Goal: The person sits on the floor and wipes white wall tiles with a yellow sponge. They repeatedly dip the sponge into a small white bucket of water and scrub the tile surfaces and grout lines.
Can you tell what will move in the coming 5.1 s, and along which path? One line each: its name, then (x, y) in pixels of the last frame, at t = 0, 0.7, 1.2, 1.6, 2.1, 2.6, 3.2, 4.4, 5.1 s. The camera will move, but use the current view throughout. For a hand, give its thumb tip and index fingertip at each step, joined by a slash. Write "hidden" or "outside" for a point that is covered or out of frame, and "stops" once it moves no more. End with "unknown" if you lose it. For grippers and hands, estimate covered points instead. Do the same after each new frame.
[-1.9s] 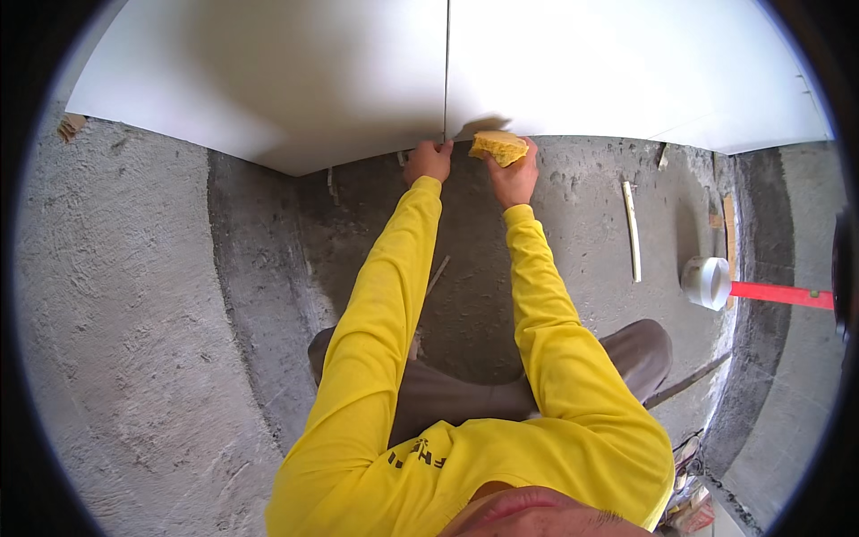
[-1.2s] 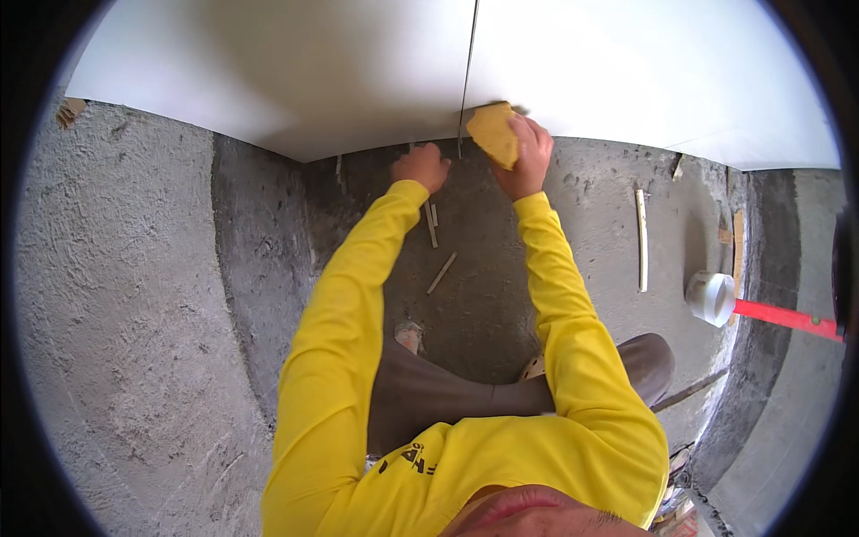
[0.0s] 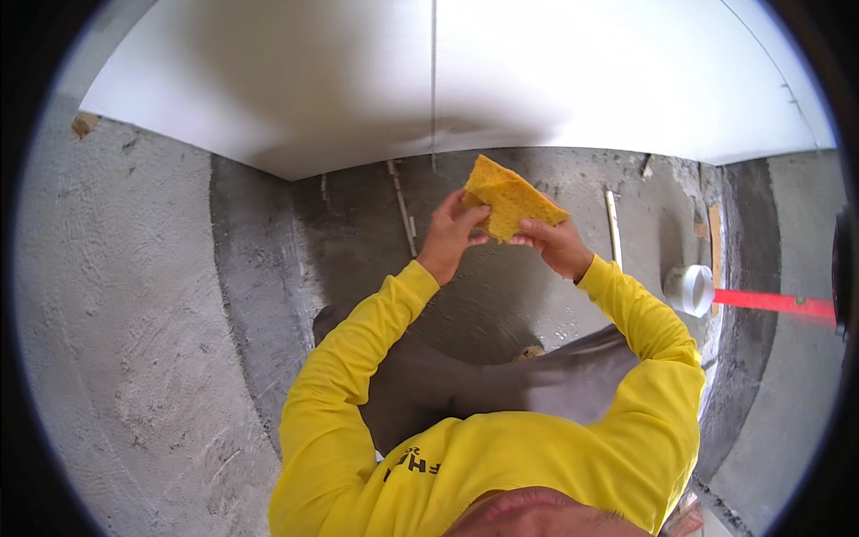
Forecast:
yellow sponge: (511, 200) (505, 218) (500, 216) (475, 174) (461, 165) (455, 153) hidden hidden (696, 286)
left hand: (485, 206)/(480, 193) (498, 225)/(474, 179) (486, 213)/(483, 203) (467, 218)/(456, 210) (465, 212)/(455, 203) (456, 211)/(447, 200) (444, 203)/(431, 192) (435, 233)/(424, 216) (467, 250)/(455, 234)
right hand: (526, 221)/(515, 199) (519, 222)/(511, 179) (506, 226)/(507, 210) (486, 167)/(481, 160) (471, 152)/(474, 151) (470, 144)/(463, 139) (822, 217)/(811, 202) (679, 270)/(683, 266) (696, 280)/(700, 279)

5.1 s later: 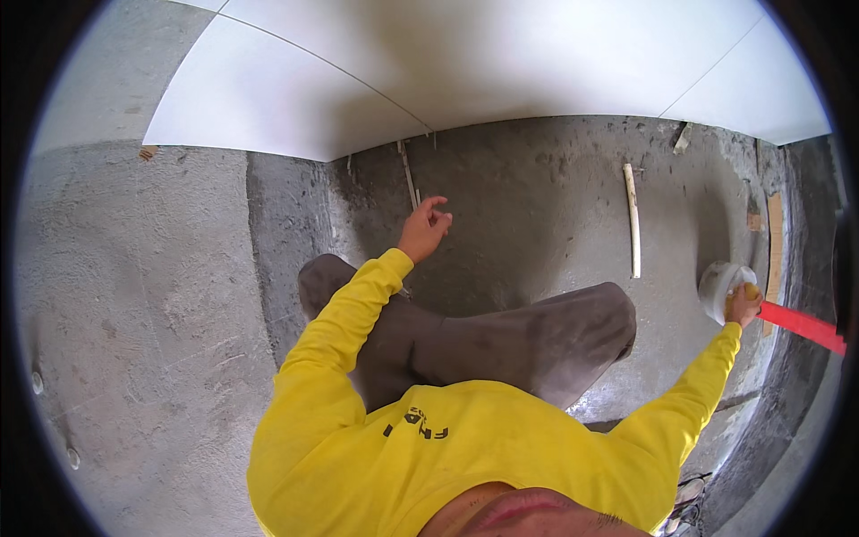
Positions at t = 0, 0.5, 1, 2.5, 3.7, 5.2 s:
yellow sponge: (746, 294) (750, 298) (755, 304) hidden (476, 133) (418, 88)
left hand: (448, 218)/(443, 203) (461, 222)/(457, 204) (650, 252)/(649, 224) (467, 247)/(462, 212) (416, 188)/(423, 171) (422, 187)/(425, 168)
right hand: (746, 285)/(753, 286) (744, 287)/(746, 284) (774, 305)/(774, 296) (800, 270)/(796, 273) (469, 130)/(479, 123) (411, 115)/(423, 79)

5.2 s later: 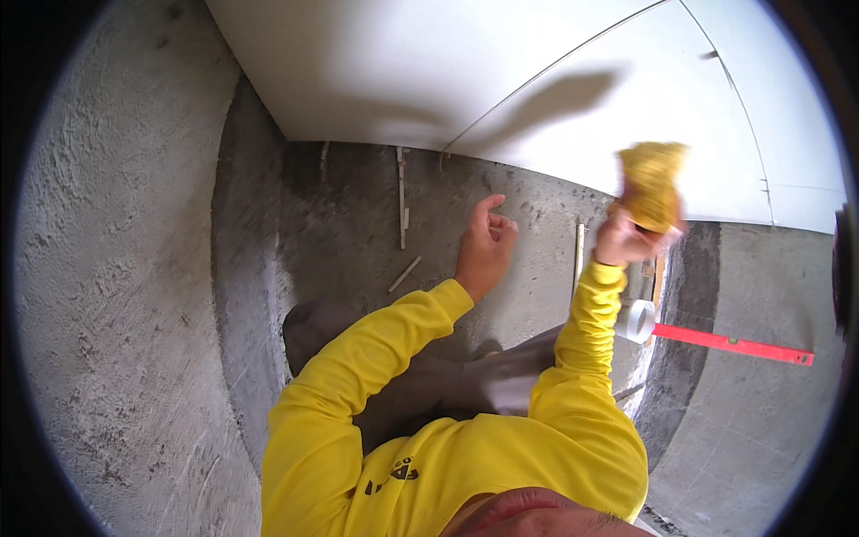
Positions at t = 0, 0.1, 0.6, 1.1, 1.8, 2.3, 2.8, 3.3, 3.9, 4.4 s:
yellow sponge: (651, 184) (537, 171) (431, 160) (437, 149) (435, 221) (511, 237) (489, 184) (464, 153) (709, 202) (484, 160)
left hand: (514, 225)/(502, 202) (519, 228)/(509, 203) (503, 223)/(494, 198) (503, 237)/(496, 207) (508, 239)/(505, 209) (509, 239)/(495, 219) (471, 187)/(439, 166) (461, 182)/(439, 165) (456, 177)/(433, 158) (431, 183)/(409, 162)
right hand: (625, 191)/(651, 178) (534, 183)/(549, 171) (428, 155)/(443, 165) (433, 140)/(443, 152) (451, 221)/(442, 212) (527, 257)/(533, 228) (509, 171)/(493, 174) (482, 144)/(476, 147) (723, 222)/(714, 195) (489, 161)/(503, 172)

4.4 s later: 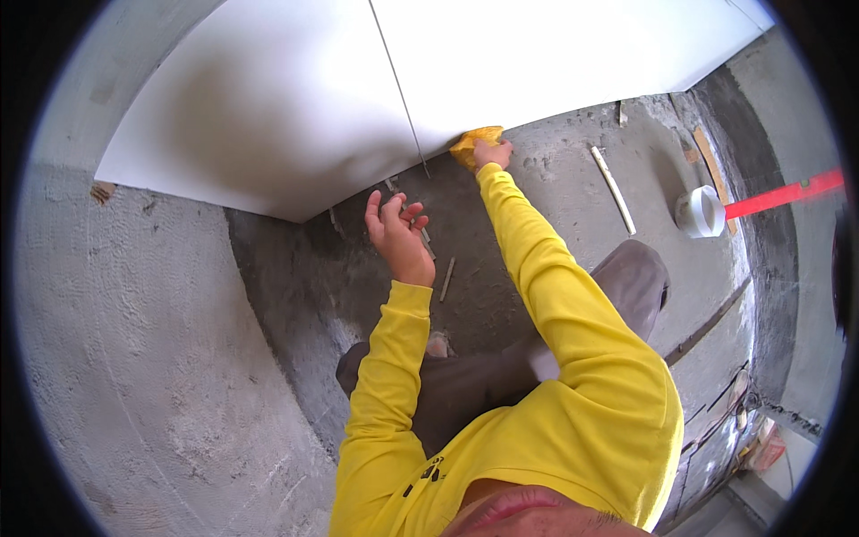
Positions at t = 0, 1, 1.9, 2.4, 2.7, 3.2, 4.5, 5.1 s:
yellow sponge: (475, 144) (560, 126) (526, 128) (494, 158) (539, 141) (474, 162) (509, 130) (448, 154)
left hand: (395, 200)/(379, 192) (425, 185)/(413, 176) (452, 196)/(440, 182) (422, 202)/(414, 188) (429, 196)/(424, 183) (475, 172)/(462, 167) (481, 189)/(462, 170) (484, 188)/(463, 168)
right hand: (479, 142)/(500, 143) (560, 123)/(584, 125) (537, 119)/(535, 124) (497, 153)/(503, 142) (543, 133)/(549, 131) (490, 147)/(484, 138) (493, 135)/(505, 131) (455, 159)/(466, 149)

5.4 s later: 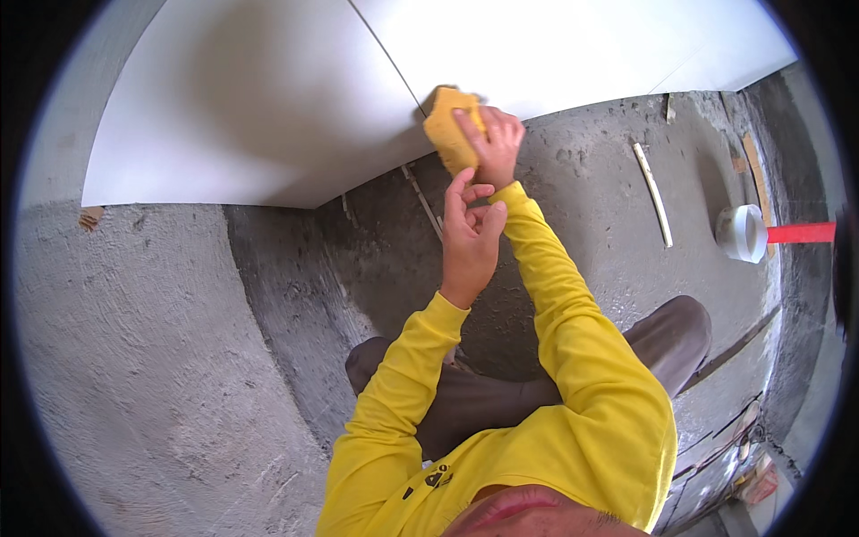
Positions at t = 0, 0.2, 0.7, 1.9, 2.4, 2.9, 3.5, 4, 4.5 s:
yellow sponge: (452, 128) (465, 156) (468, 139) (559, 116) (658, 106) (619, 139) (534, 158) (573, 100) (641, 105)
left hand: (497, 207)/(472, 174) (486, 210)/(461, 176) (473, 212)/(456, 179) (295, 335)/(263, 327) (282, 356)/(268, 353) (276, 354)/(263, 350) (291, 314)/(274, 310) (295, 364)/(278, 358) (295, 394)/(282, 385)
right hand: (467, 141)/(461, 114) (474, 169)/(469, 140) (483, 146)/(482, 119) (554, 119)/(555, 115) (639, 97)/(642, 102) (621, 145)/(621, 128) (538, 167)/(544, 136) (564, 103)/(585, 94) (623, 105)/(638, 103)

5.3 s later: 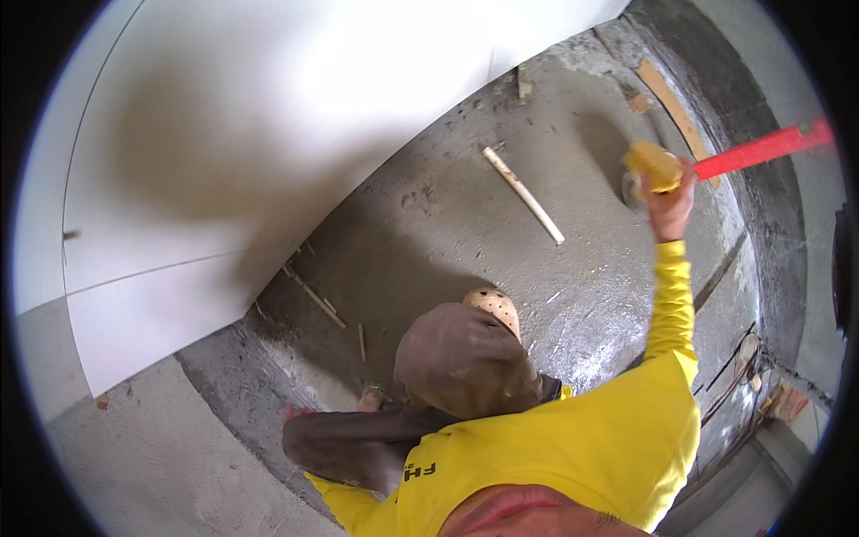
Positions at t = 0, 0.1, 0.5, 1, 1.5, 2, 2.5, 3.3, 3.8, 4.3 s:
yellow sponge: (652, 165) (687, 180) (676, 181) (665, 183) (672, 187) (679, 191) (678, 151) (686, 170) (691, 183) hidden
left hand: (287, 410)/(292, 405) (311, 398)/(316, 394) (364, 391)/(368, 385) (365, 357)/(368, 349) (324, 274)/(331, 258) (380, 308)/(367, 265) (671, 144)/(650, 157) (664, 166)/(655, 172) (668, 147)/(667, 173) (657, 166)/(656, 175)
right hand: (636, 179)/(664, 160) (676, 182)/(696, 171) (647, 186)/(652, 183) (658, 176)/(668, 185) (664, 172)/(670, 176) (685, 172)/(691, 183) (690, 145)/(672, 138) (646, 171)/(638, 171) (688, 171)/(670, 168) (647, 167)/(639, 175)

